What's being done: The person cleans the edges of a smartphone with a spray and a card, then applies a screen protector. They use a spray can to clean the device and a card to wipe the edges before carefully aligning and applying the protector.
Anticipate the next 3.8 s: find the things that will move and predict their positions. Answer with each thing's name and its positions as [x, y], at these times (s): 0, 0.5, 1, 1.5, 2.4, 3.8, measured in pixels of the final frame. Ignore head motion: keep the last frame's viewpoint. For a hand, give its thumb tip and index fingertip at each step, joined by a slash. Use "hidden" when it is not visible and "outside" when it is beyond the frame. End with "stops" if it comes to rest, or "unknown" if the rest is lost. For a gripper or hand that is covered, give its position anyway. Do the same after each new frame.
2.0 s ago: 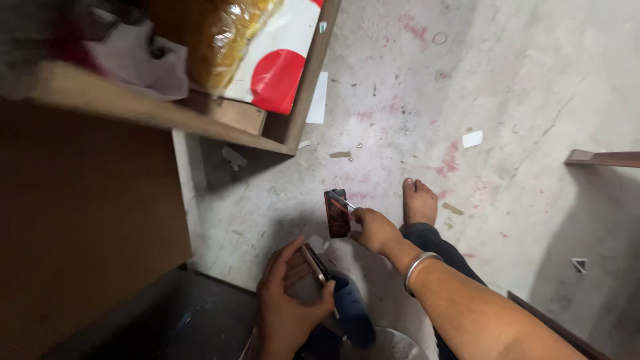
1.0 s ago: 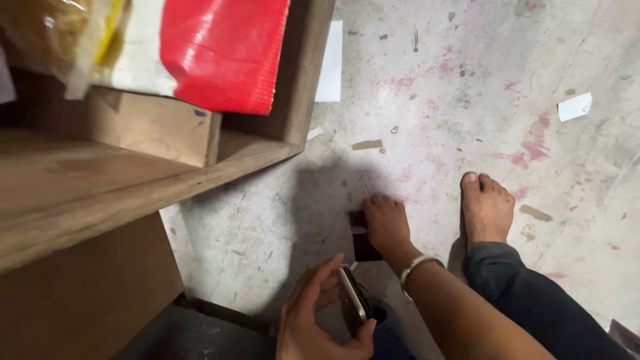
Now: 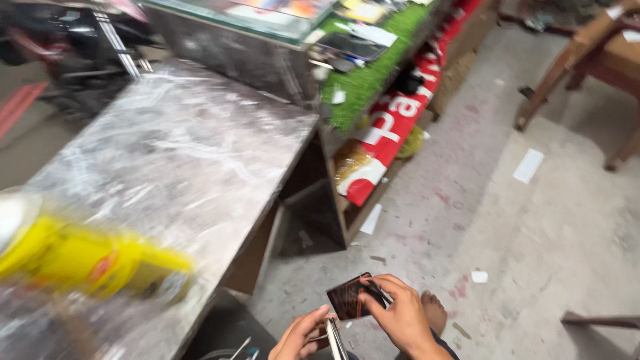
smartphone with loose black screen: [336, 340] outside hidden outside outside outside
black and orange screen protector card: [354, 297] outside outside outside outside outside
left hand: [309, 330]/[324, 310] outside unknown
right hand: [362, 297]/[365, 279] outside outside outside outside unknown

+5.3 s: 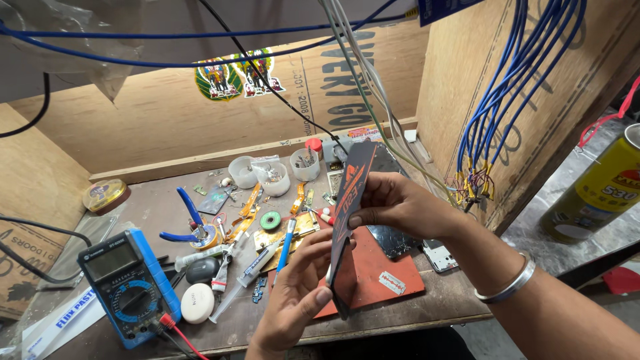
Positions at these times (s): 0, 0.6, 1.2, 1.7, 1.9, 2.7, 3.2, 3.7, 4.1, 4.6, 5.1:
smartphone with loose black screen: [343, 280] [337, 281] [334, 280] [333, 279] [335, 281] [344, 267] [354, 271] [344, 268] [343, 277] [335, 291] [336, 295]
black and orange screen protector card: [351, 198] [352, 194] [363, 210] [364, 215] [365, 218] [369, 212] [366, 198] [414, 186] [434, 258] outside [386, 357]
left hand: [328, 291]/[338, 243] [318, 286]/[327, 239] [311, 282]/[321, 236] [309, 279]/[322, 236] [311, 280]/[324, 237] [340, 299]/[331, 235] [351, 300]/[340, 231] [355, 293]/[333, 249] [359, 302]/[331, 265] [339, 313]/[317, 277] [347, 320]/[316, 282]
right hand: [355, 218]/[343, 204] [352, 222]/[343, 210] [355, 232]/[344, 217] [355, 239]/[346, 223] [357, 240]/[346, 224] [361, 236]/[352, 222] [365, 225]/[359, 202] [430, 213]/[421, 190] [443, 285]/[443, 245] [403, 344]/[428, 343] outside/[407, 355]

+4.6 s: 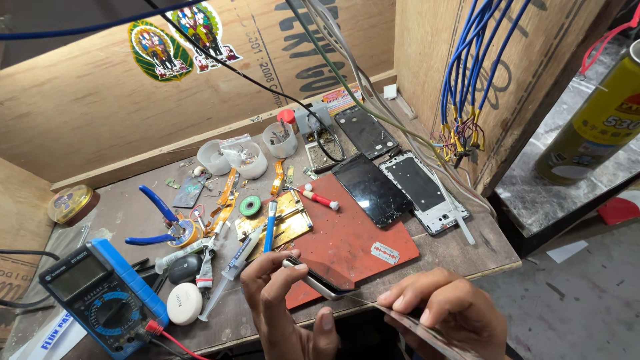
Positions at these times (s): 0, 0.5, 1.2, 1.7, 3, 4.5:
black and orange screen protector card: [420, 335] [384, 334] [392, 334] [418, 331] [415, 337] [411, 336]
left hand: [326, 300]/[299, 263] [334, 308]/[299, 269] [340, 286]/[291, 265] [340, 284]/[287, 265] [344, 299]/[300, 274] [348, 290]/[292, 269]
right hand: [400, 319]/[426, 315] [384, 343]/[406, 329] [379, 329]/[395, 318] [400, 327]/[416, 316] [386, 324]/[401, 312] [387, 321]/[400, 313]

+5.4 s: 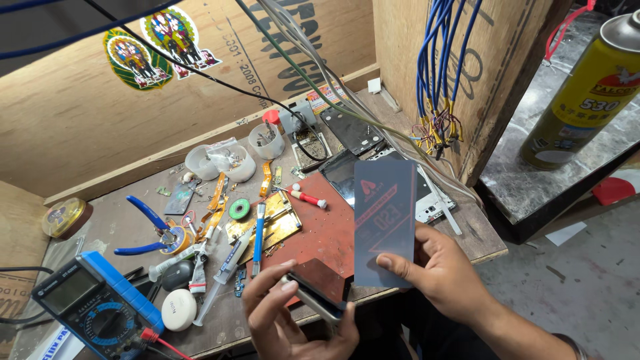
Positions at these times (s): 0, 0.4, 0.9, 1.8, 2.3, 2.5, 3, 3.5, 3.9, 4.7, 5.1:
smartphone with loose black screen: [318, 288] [323, 285] [332, 288] [328, 288] [326, 307] [317, 293] [311, 272] stops
black and orange screen protector card: [385, 223] [388, 224] [467, 264] [325, 301] [284, 283] [302, 259] [312, 206] [329, 208] [342, 208] [360, 208] [372, 205]
left hand: [353, 297]/[288, 284] [356, 293]/[292, 282] [368, 294]/[296, 288] [353, 308]/[303, 283] [333, 301]/[290, 255] [332, 311]/[296, 261] [290, 309]/[281, 250] [274, 283]/[275, 247] [272, 286]/[272, 250] [283, 284]/[287, 250] [281, 285]/[284, 252]
right hand: [388, 259]/[381, 244] [389, 258]/[381, 238] [407, 299]/[432, 258] [333, 358]/[328, 287] [313, 279]/[297, 227] [315, 256]/[288, 207] [325, 220]/[307, 193] [332, 217]/[335, 202] [340, 217]/[346, 202] [341, 234]/[337, 226] [346, 231]/[345, 223]

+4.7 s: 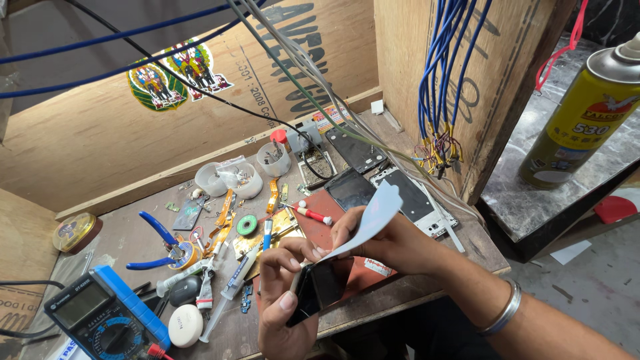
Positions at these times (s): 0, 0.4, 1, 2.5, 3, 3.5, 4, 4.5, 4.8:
smartphone with loose black screen: [318, 289] [317, 290] [316, 291] [319, 274] [314, 273] [312, 292] [320, 311] [329, 310] [336, 313]
black and orange screen protector card: [365, 225] [377, 222] [366, 222] [397, 235] [391, 251] [396, 246] [401, 253] [402, 255] [414, 258]
left hand: [292, 298]/[295, 266] [289, 299]/[292, 267] [292, 303]/[305, 265] [319, 290]/[306, 254] [283, 270]/[288, 256] [326, 310]/[285, 284] [354, 319]/[298, 319] [366, 319]/[298, 320] [375, 325]/[294, 331]
right hand: [347, 250]/[343, 243] [352, 248]/[351, 240] [352, 248]/[350, 239] [413, 248]/[395, 232] [405, 259]/[384, 245] [409, 258]/[390, 244] [413, 267]/[393, 247] [416, 268]/[395, 250] [426, 282]/[413, 242]

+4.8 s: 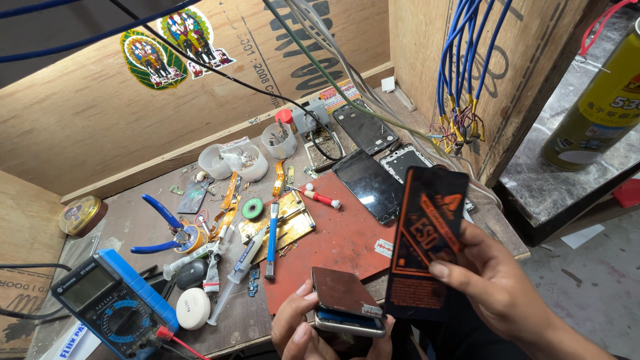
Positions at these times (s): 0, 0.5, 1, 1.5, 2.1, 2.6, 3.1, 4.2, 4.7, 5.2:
smartphone with loose black screen: [346, 300] [349, 296] [349, 297] [335, 298] [325, 302] [326, 293] [325, 299] [303, 293] [302, 293] [298, 272]
black and orange screen protector card: [427, 243] [489, 334] [450, 328] [442, 324] [415, 331] [422, 316] [420, 309] [402, 320] [360, 232] [363, 231]
left hand: [387, 312]/[303, 318] [388, 309]/[302, 314] [390, 314]/[302, 321] [375, 317]/[293, 302] [366, 323]/[339, 287] [363, 302]/[285, 307] [357, 309]/[282, 303] [330, 307]/[283, 277] [324, 307]/[251, 298] [280, 290]/[233, 254]
right hand: [440, 268]/[427, 226] [508, 321]/[479, 304] [442, 329]/[433, 302] [414, 322]/[404, 295] [378, 305]/[364, 290] [375, 301]/[364, 281] [376, 298]/[365, 283] [378, 294]/[371, 279] [378, 267]/[384, 245] [450, 228]/[451, 216]

